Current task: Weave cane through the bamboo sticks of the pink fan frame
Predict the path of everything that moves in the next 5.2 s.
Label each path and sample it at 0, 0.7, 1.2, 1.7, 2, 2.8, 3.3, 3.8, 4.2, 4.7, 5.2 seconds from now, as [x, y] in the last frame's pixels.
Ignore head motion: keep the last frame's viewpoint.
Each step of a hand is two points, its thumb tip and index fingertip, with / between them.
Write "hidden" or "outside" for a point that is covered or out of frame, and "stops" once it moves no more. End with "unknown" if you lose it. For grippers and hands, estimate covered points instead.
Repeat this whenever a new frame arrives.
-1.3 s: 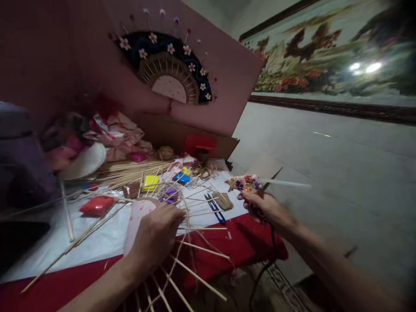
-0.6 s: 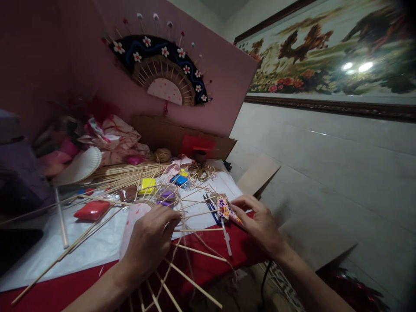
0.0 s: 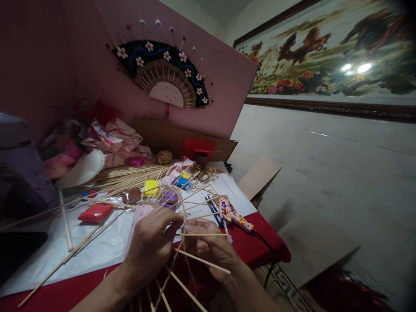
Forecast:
thin bamboo stick: hidden hidden hidden hidden [239, 170] [234, 216] [218, 216] stops
right hand: [186, 227]/[187, 227] [186, 226]/[189, 226] [220, 186]/[220, 186] [226, 181]/[229, 178] [239, 176]/[237, 172] [238, 213]/[229, 216] [230, 211]/[221, 217] stops

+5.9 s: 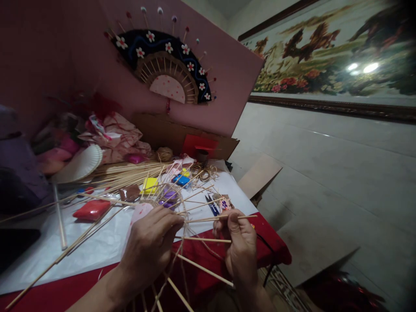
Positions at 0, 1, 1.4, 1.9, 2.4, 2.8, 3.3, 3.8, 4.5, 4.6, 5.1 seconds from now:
thin bamboo stick: [223, 218] [233, 235] [228, 240] [251, 232] [217, 179] hidden hidden hidden hidden hidden hidden
right hand: [232, 212]/[223, 220] [236, 235]/[225, 239] [234, 242]/[223, 246] [258, 228]/[254, 233] [215, 190]/[211, 185] [188, 228]/[187, 230] [184, 230]/[185, 227] [184, 233]/[189, 232] [186, 226]/[188, 229] stops

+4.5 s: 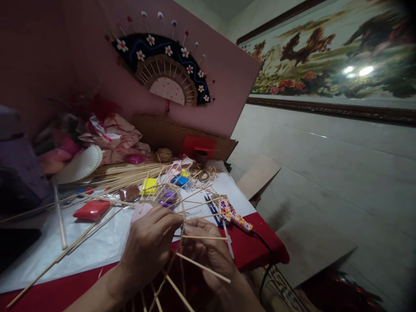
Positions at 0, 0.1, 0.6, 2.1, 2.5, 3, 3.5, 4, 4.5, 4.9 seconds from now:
right hand: [185, 225]/[187, 228] [185, 224]/[187, 229] [185, 224]/[187, 228] [190, 223]/[188, 224] [192, 222]/[189, 223] [200, 222]/[199, 214] [200, 223]/[202, 212] [200, 224]/[202, 213] [201, 224]/[203, 214] [205, 224]/[203, 225]

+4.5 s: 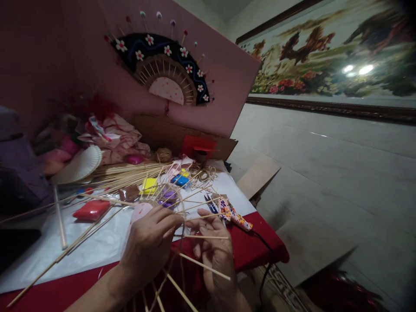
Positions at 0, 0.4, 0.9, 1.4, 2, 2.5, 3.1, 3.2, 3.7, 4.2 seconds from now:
right hand: [201, 224]/[202, 213] [205, 224]/[202, 225] [201, 225]/[204, 235] [195, 228]/[200, 234] [201, 219]/[203, 233] [198, 220]/[204, 230] [199, 219]/[204, 228] [197, 221]/[202, 227] [196, 222]/[199, 226] [195, 222]/[199, 224]

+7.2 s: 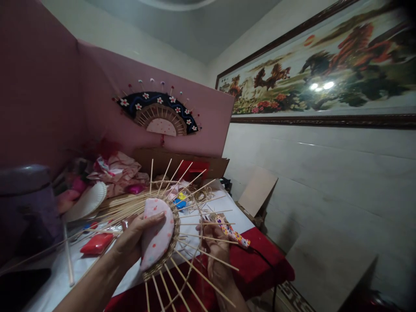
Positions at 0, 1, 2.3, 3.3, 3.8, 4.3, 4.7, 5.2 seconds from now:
pink fan frame with bamboo sticks: [170, 236] [160, 237] [161, 238] [158, 244] [161, 243] stops
floral hot glue gun: [228, 230] [228, 230] [228, 230] [228, 230] [235, 222] [244, 239] [236, 234] [262, 217]
small brown cardboard scrap: hidden hidden hidden [214, 220] [222, 212] [221, 233] [219, 227] [221, 223]
tan cane strand: [200, 236] [189, 239] [189, 243] [182, 246] [188, 243] [188, 245] [196, 247] [196, 247]
left hand: [166, 217]/[165, 219] [151, 220]/[151, 216] [155, 221]/[154, 219] [154, 226]/[148, 222] [156, 228]/[150, 221] [155, 230]/[143, 218] [198, 226]/[206, 215] [212, 217]/[212, 221]
right hand: [204, 226]/[202, 227] [191, 247]/[190, 245] [188, 246]/[186, 251] [232, 240]/[228, 226] [236, 233]/[234, 222] [244, 243]/[245, 252] [238, 246]/[236, 245] [259, 224]/[255, 229]

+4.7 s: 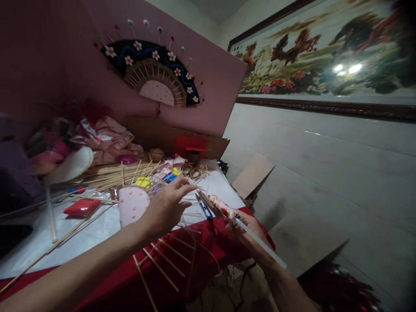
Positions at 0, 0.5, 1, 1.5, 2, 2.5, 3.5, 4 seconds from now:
floral hot glue gun: [225, 211] [254, 197] [235, 207] [204, 205] [199, 203] [193, 202] stops
small brown cardboard scrap: [209, 203] [212, 199] [215, 192] stops
tan cane strand: [181, 225] [181, 225] [181, 225] [181, 225] [177, 218] stops
left hand: [187, 200]/[196, 190] [202, 193]/[202, 197] [196, 183]/[197, 186] [170, 212]/[168, 218] [171, 216]/[169, 223] stops
right hand: [225, 222]/[223, 221] [249, 203]/[244, 208] [233, 213]/[230, 223] [204, 209]/[207, 231] [193, 213]/[196, 219] [187, 210]/[196, 219] stops

